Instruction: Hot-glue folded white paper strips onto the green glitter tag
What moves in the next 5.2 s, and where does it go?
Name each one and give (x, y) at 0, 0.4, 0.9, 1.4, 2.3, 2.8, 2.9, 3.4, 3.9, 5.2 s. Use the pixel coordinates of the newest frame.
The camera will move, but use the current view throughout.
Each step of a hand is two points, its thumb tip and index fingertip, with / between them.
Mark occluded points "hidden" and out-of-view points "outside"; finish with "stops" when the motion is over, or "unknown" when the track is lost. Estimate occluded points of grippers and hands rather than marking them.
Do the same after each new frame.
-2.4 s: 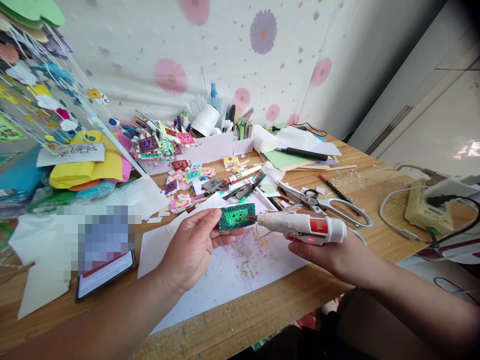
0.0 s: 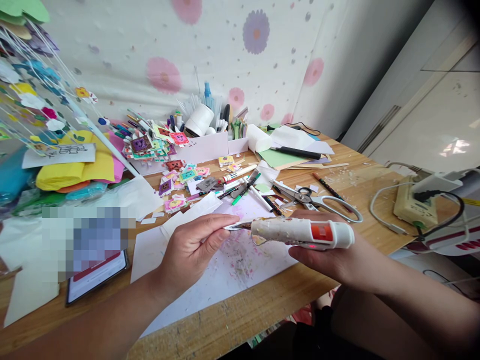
green glitter tag: (236, 226) (237, 226) (237, 225) (233, 232) (234, 229) (241, 235) (243, 235) (254, 245) (255, 255) (249, 254)
white hot glue gun: (304, 233) (306, 231) (304, 234) (301, 240) (297, 262) (304, 204) (297, 203) (305, 218) (305, 236) (291, 230)
left hand: (228, 229)/(242, 218) (229, 230)/(242, 220) (229, 229)/(242, 219) (233, 240)/(240, 228) (222, 229)/(231, 233) (234, 222)/(239, 224) (233, 221)/(239, 222) (228, 218)/(236, 234) (242, 239)/(250, 236) (229, 226)/(222, 218)
right hand: (295, 250)/(290, 247) (297, 247)/(296, 247) (297, 246)/(300, 253) (296, 251)/(305, 256) (285, 261)/(289, 263) (274, 223)/(275, 215) (267, 224)/(271, 213) (273, 235)/(276, 232) (272, 247)/(282, 246) (265, 246)/(273, 244)

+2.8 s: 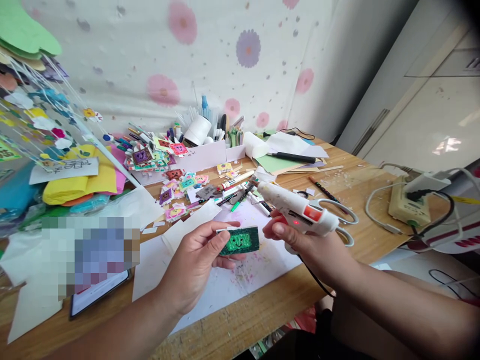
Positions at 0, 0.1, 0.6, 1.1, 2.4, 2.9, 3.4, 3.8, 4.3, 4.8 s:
green glitter tag: (240, 241) (242, 241) (253, 250) (253, 260) (248, 259) (249, 259) (250, 256) (249, 257) (247, 261) (247, 263)
white hot glue gun: (299, 209) (292, 207) (301, 222) (301, 240) (288, 234) (285, 233) (286, 238) (285, 239) (286, 249) (286, 249)
small folded white paper strip: hidden hidden hidden hidden (229, 228) (230, 229) (228, 240) (241, 244) (240, 250) (242, 251)
left hand: (233, 229)/(238, 230) (232, 228)/(238, 228) (227, 225)/(235, 240) (241, 244)/(248, 242) (228, 233)/(222, 225) (235, 238)/(231, 225) (238, 243)/(232, 235) (235, 241)/(245, 241) (235, 245)/(235, 243) (237, 247)/(239, 246)
right hand: (271, 228)/(272, 220) (264, 229)/(268, 219) (271, 240)/(273, 236) (270, 251)/(279, 250) (264, 250)/(271, 248) (263, 250)/(270, 248) (265, 250)/(268, 245) (265, 252)/(266, 247) (262, 260)/(263, 254) (260, 259)/(261, 252)

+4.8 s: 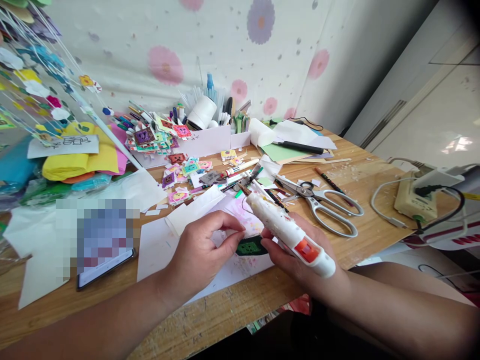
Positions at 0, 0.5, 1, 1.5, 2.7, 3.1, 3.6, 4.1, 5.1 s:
green glitter tag: (251, 246) (252, 246) (251, 248) (252, 248) (250, 252) (251, 250) (251, 251) (250, 245) (226, 220)
white hot glue gun: (292, 235) (289, 237) (291, 241) (290, 239) (287, 240) (289, 236) (287, 237) (297, 230) (316, 237)
small folded white paper strip: (247, 235) (250, 237) (248, 238) (250, 237) (250, 240) (249, 239) (249, 239) (244, 234) (229, 210)
left hand: (242, 231)/(243, 230) (242, 234)/(242, 237) (240, 232)/(243, 233) (241, 236)/(244, 238) (242, 235)/(245, 239) (240, 235)/(241, 235) (242, 238)/(243, 239) (249, 250)/(245, 218) (237, 218)/(238, 216)
right hand: (265, 244)/(266, 236) (266, 246)/(263, 237) (265, 253)/(265, 239) (267, 251)/(266, 242) (265, 252)/(265, 245) (267, 249)/(267, 242) (267, 248)/(266, 244) (267, 241)/(270, 234) (300, 256)/(287, 253)

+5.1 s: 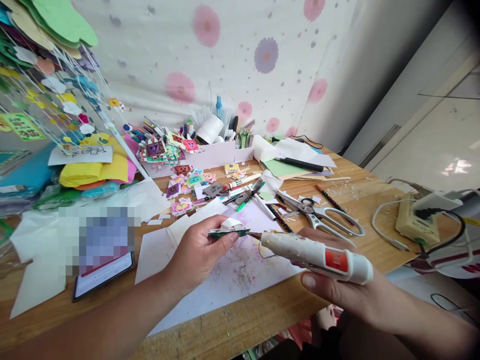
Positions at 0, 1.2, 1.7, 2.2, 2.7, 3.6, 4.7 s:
green glitter tag: (229, 233) (229, 238) (230, 240) (226, 239) (223, 239) (237, 243) (250, 247)
white hot glue gun: (317, 256) (301, 249) (295, 248) (284, 275) (279, 285) (278, 207) (280, 205)
small folded white paper strip: (232, 223) (237, 231) (237, 233) (231, 225) (225, 224) (235, 229) (243, 229)
left hand: (239, 232)/(241, 230) (241, 238)/(243, 237) (239, 239)/(244, 240) (238, 234)/(235, 237) (235, 235)/(233, 237) (244, 237)/(244, 243) (240, 230)/(240, 232)
right hand: (301, 274)/(288, 271) (291, 266)/(297, 270) (288, 264)/(302, 268) (288, 275)/(299, 282) (285, 275)/(290, 286) (254, 240)/(261, 224) (262, 238)/(266, 220)

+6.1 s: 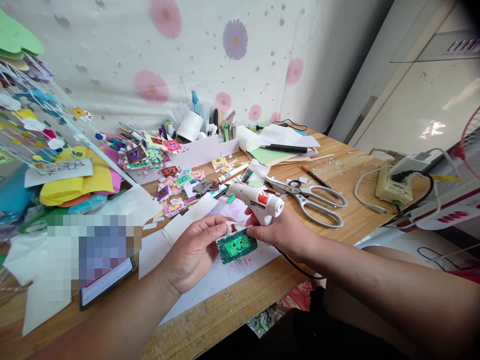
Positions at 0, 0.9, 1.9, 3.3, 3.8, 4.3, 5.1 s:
green glitter tag: (236, 246) (242, 232) (236, 217) (231, 209) (234, 209) (239, 211) (239, 228)
white hot glue gun: (258, 201) (269, 191) (319, 178) (342, 160) (344, 169) stops
small folded white paper strip: (229, 228) (231, 219) (222, 206) (215, 199) (217, 208) hidden hidden
left hand: (230, 224)/(233, 225) (232, 224)/(229, 229) (224, 218)/(222, 218) (219, 213)/(211, 211) (224, 218)/(221, 219) (230, 224)/(229, 228) (237, 248)/(221, 194)
right hand: (247, 234)/(247, 217) (254, 220)/(257, 206) (296, 207)/(297, 193) (337, 167)/(337, 165) (351, 157)/(350, 146) (242, 237)/(236, 184) (248, 253)/(239, 192)

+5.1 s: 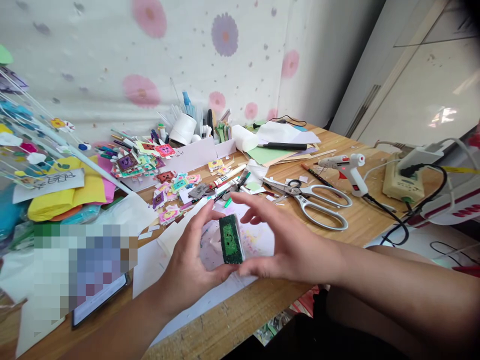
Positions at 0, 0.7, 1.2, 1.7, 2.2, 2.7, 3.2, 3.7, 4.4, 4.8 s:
green glitter tag: (232, 240) (235, 248) (226, 239) (228, 237) (236, 242) (234, 241) (223, 226) (242, 257) (234, 257) (238, 222)
left hand: (233, 259)/(212, 203) (231, 260)/(232, 219) (234, 263)/(223, 214) (229, 251)/(226, 215) (231, 257)/(233, 220) (234, 260)/(231, 223) (229, 244)/(211, 201) (246, 292)/(244, 237) (234, 289)/(242, 234) (217, 217)/(239, 189)
right hand: (240, 270)/(229, 201) (246, 248)/(252, 256) (394, 225)/(379, 236) (269, 255)/(260, 259) (244, 247)/(250, 256) (253, 247)/(253, 251) (291, 212)/(289, 213) (288, 232)/(284, 232) (275, 216)/(271, 217) (290, 208)/(286, 211)

